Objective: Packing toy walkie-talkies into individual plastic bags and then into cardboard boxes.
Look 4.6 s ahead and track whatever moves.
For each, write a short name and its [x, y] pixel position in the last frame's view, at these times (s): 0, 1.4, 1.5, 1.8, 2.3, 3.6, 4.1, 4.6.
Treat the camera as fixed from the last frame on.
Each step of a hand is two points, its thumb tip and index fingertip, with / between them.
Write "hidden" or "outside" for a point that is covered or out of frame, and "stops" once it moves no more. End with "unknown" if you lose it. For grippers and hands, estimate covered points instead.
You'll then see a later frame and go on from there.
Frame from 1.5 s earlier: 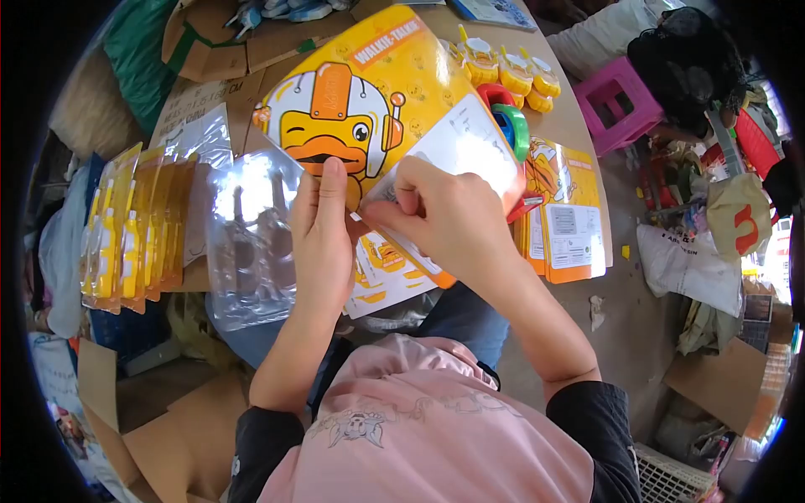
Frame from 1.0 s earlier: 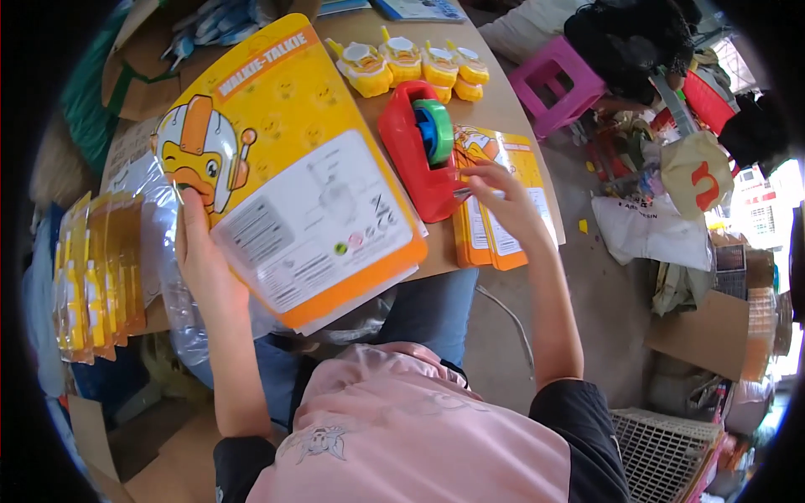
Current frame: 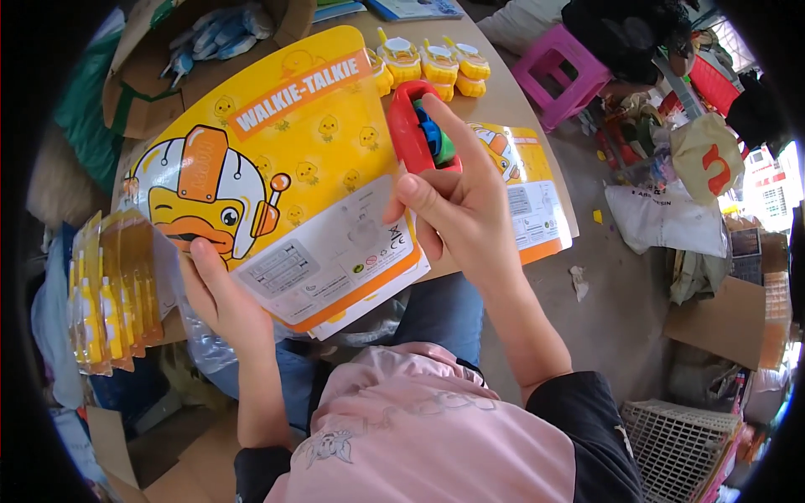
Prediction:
yellow walkie-talkie blister package: [279, 189] [210, 153] [207, 156] [204, 147] stops
clear plastic blister tray: [204, 290] [204, 290] [204, 290] [209, 284] [155, 315] [310, 191] [197, 230] [290, 220]
yellow toy walkie-talkie: [352, 69] [352, 69] [352, 69] [363, 67] [323, 35] [276, 236] [238, 277] [286, 260]
yellow toy walkie-talkie: hidden hidden hidden hidden [362, 77] [362, 77] [351, 74] [331, 210]
left hand: [190, 243]/[200, 219] [208, 105]/[199, 114] [200, 116]/[190, 128] [194, 291]/[176, 300] [155, 309]/[147, 315] [250, 220]/[232, 199] [212, 261]/[195, 240] [254, 236]/[251, 217]
right hand: [407, 176]/[421, 116] [366, 209]/[357, 185] [363, 177]/[358, 153] [337, 71]/[343, 41] [321, 52]/[324, 20] [443, 82]/[462, 55] [331, 83]/[339, 53] [336, 183]/[330, 106]

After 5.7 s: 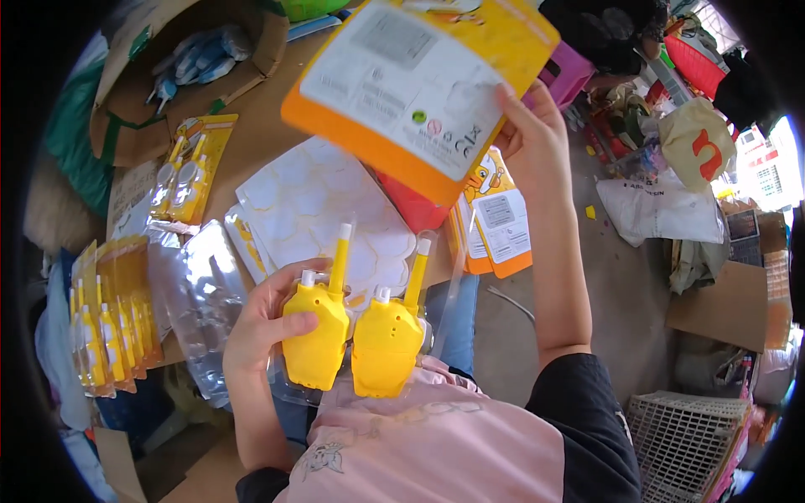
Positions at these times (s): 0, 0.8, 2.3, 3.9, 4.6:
yellow printed backing card: [421, 82] [343, 254] [313, 201] [256, 181] [248, 212]
left hand: [316, 323]/[324, 263] [264, 258]/[285, 246] [247, 249]/[242, 200] [233, 245]/[238, 228] [160, 260]/[166, 243]
right hand: [508, 91]/[505, 76] [408, 118]/[387, 105] [381, 241]/[374, 151] [281, 267]/[279, 214] [433, 191]/[439, 186]

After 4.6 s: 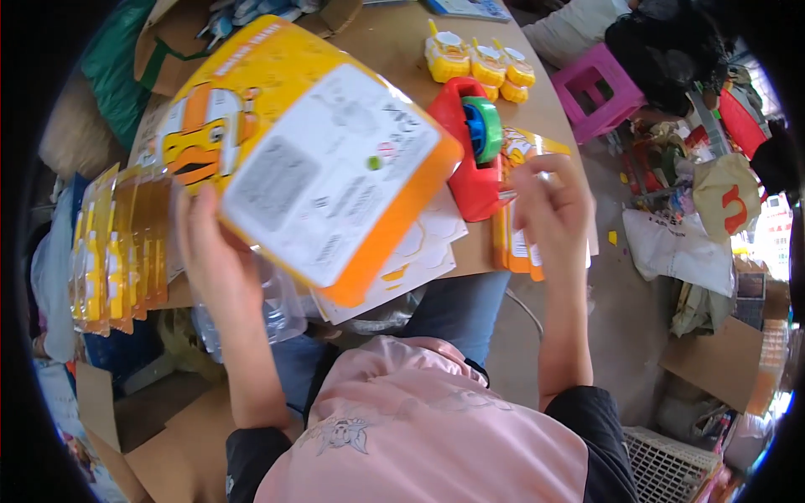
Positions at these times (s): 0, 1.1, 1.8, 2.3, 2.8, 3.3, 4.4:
yellow printed backing card: [306, 157] [316, 153] [311, 168] [329, 177] [202, 60] [227, 107] [227, 104]
clear plastic blister tray: hidden hidden hidden hidden [196, 63] [214, 107] [213, 104]
clear plastic blister tray: [213, 269] [213, 269] [213, 269] [213, 269] [247, 267] [247, 269] [262, 177]
yellow toy walkie-talkie: [447, 53] [447, 53] [447, 53] [447, 53] [447, 53] [447, 53] [254, 157]
left hand: [202, 183]/[212, 167] [204, 221]/[215, 213] [194, 287]/[199, 255] [206, 222]/[219, 209] [217, 304]/[199, 307] [215, 296]/[201, 283] [208, 196]/[215, 166]
right hand: [516, 181]/[519, 178] [514, 188]/[506, 149] [448, 178]/[445, 195] [434, 317]/[418, 191] [213, 91]/[211, 54] [210, 114]/[223, 90] [287, 158]/[299, 82]

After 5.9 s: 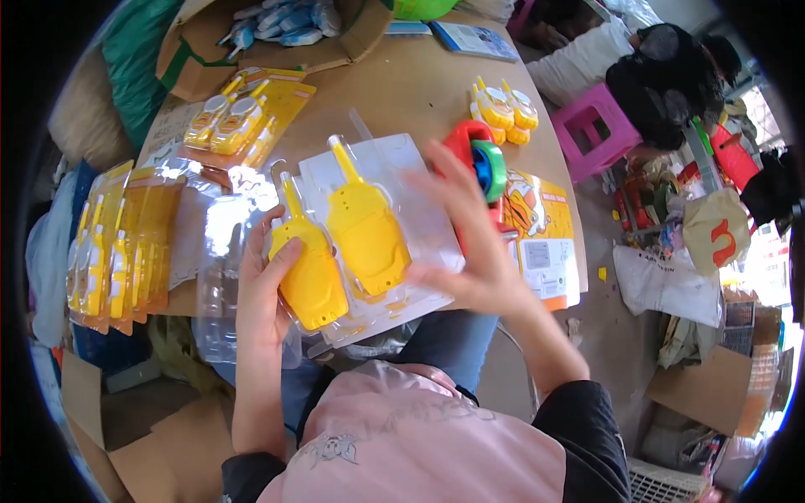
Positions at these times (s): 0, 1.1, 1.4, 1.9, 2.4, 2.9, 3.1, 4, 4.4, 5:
yellow printed backing card: [541, 239] [584, 137] [468, 162] [434, 197] [365, 204] [376, 173] [369, 168] [321, 212] [323, 205] [343, 190]
clear plastic blister tray: [342, 239] [399, 324] [378, 331] [375, 340] hidden hidden hidden hidden hidden hidden
yellow toy walkie-talkie: [308, 270] [367, 320] [344, 326] [342, 329] hidden hidden hidden hidden hidden hidden
yellow toy walkie-talkie: [366, 233] [441, 348] [422, 355] [412, 353] hidden hidden hidden hidden hidden hidden
left hand: [297, 243]/[284, 213] [372, 316]/[374, 248] [346, 325]/[355, 253] [350, 308]/[349, 241] [322, 220]/[324, 190] [328, 229]/[320, 178] [329, 231]/[317, 179] [203, 207]/[218, 191] [231, 201]/[242, 181] [288, 203]/[301, 191]
right hand: [404, 266]/[406, 178] [626, 190]/[627, 169] [534, 178]/[535, 154] [544, 124]/[531, 106] [460, 222]/[474, 155] [441, 214]/[458, 167] [437, 211]/[447, 176] [539, 202]/[530, 185] [509, 232]/[506, 227] [457, 268]/[445, 229]

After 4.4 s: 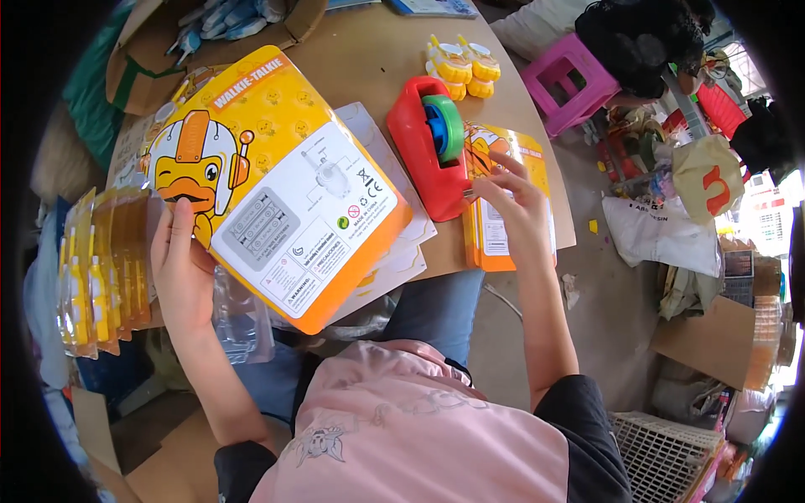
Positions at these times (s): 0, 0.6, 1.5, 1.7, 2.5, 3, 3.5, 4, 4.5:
yellow printed backing card: [277, 189] [285, 171] [258, 161] [239, 160] [258, 171] [261, 179] [256, 188] [250, 183] [166, 100]
clear plastic blister tray: [239, 321] [239, 321] [239, 321] [239, 321] [239, 321] [239, 321] [239, 321] [239, 321] [227, 286]
left hand: [177, 202]/[190, 180] [229, 193]/[243, 179] [174, 206]/[190, 193] [144, 218]/[150, 196] [140, 232]/[147, 211] [146, 268]/[147, 227] [134, 296]/[139, 253] [145, 244]/[165, 219] [190, 315]/[173, 318]
right hand: [478, 189]/[475, 185] [411, 234]/[393, 193] [407, 229]/[427, 227] [485, 175]/[488, 165] [493, 206]/[483, 194] [403, 174]/[414, 116] [373, 192]/[383, 194] [329, 274]/[351, 163] [139, 116]/[125, 99]

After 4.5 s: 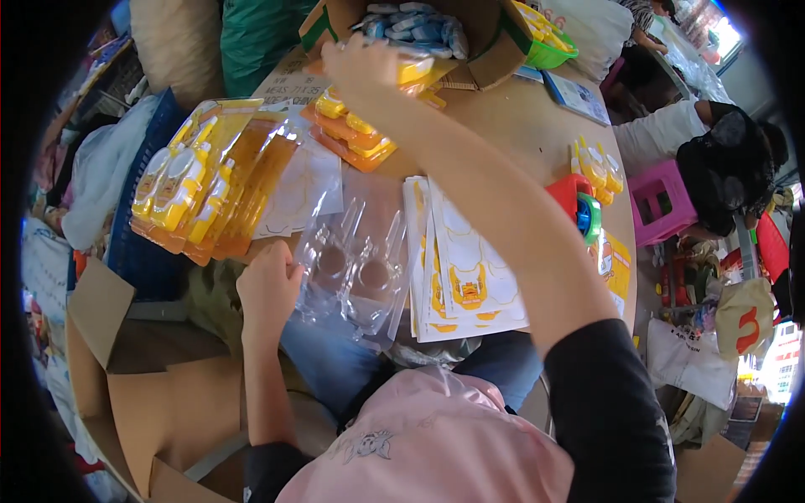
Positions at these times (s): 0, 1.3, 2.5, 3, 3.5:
yellow printed backing card: [390, 78] [390, 95] stops
clear plastic blister tray: [355, 267] [511, 188] [476, 202] [482, 207] [512, 224]
yellow toy walkie-talkie: [589, 163] [451, 222] [405, 221] [412, 227] [439, 239]
yellow toy walkie-talkie: [610, 172] [610, 172] hidden [566, 117] [527, 237]
left hand: [302, 272]/[285, 266] [446, 203]/[431, 180] [421, 219]/[401, 189] [431, 222]/[410, 192] [466, 238]/[451, 199]
right hand: [347, 71]/[338, 45] [491, 214]/[491, 179] [565, 142]/[568, 136] [588, 96]/[580, 99] [532, 205]/[562, 150]

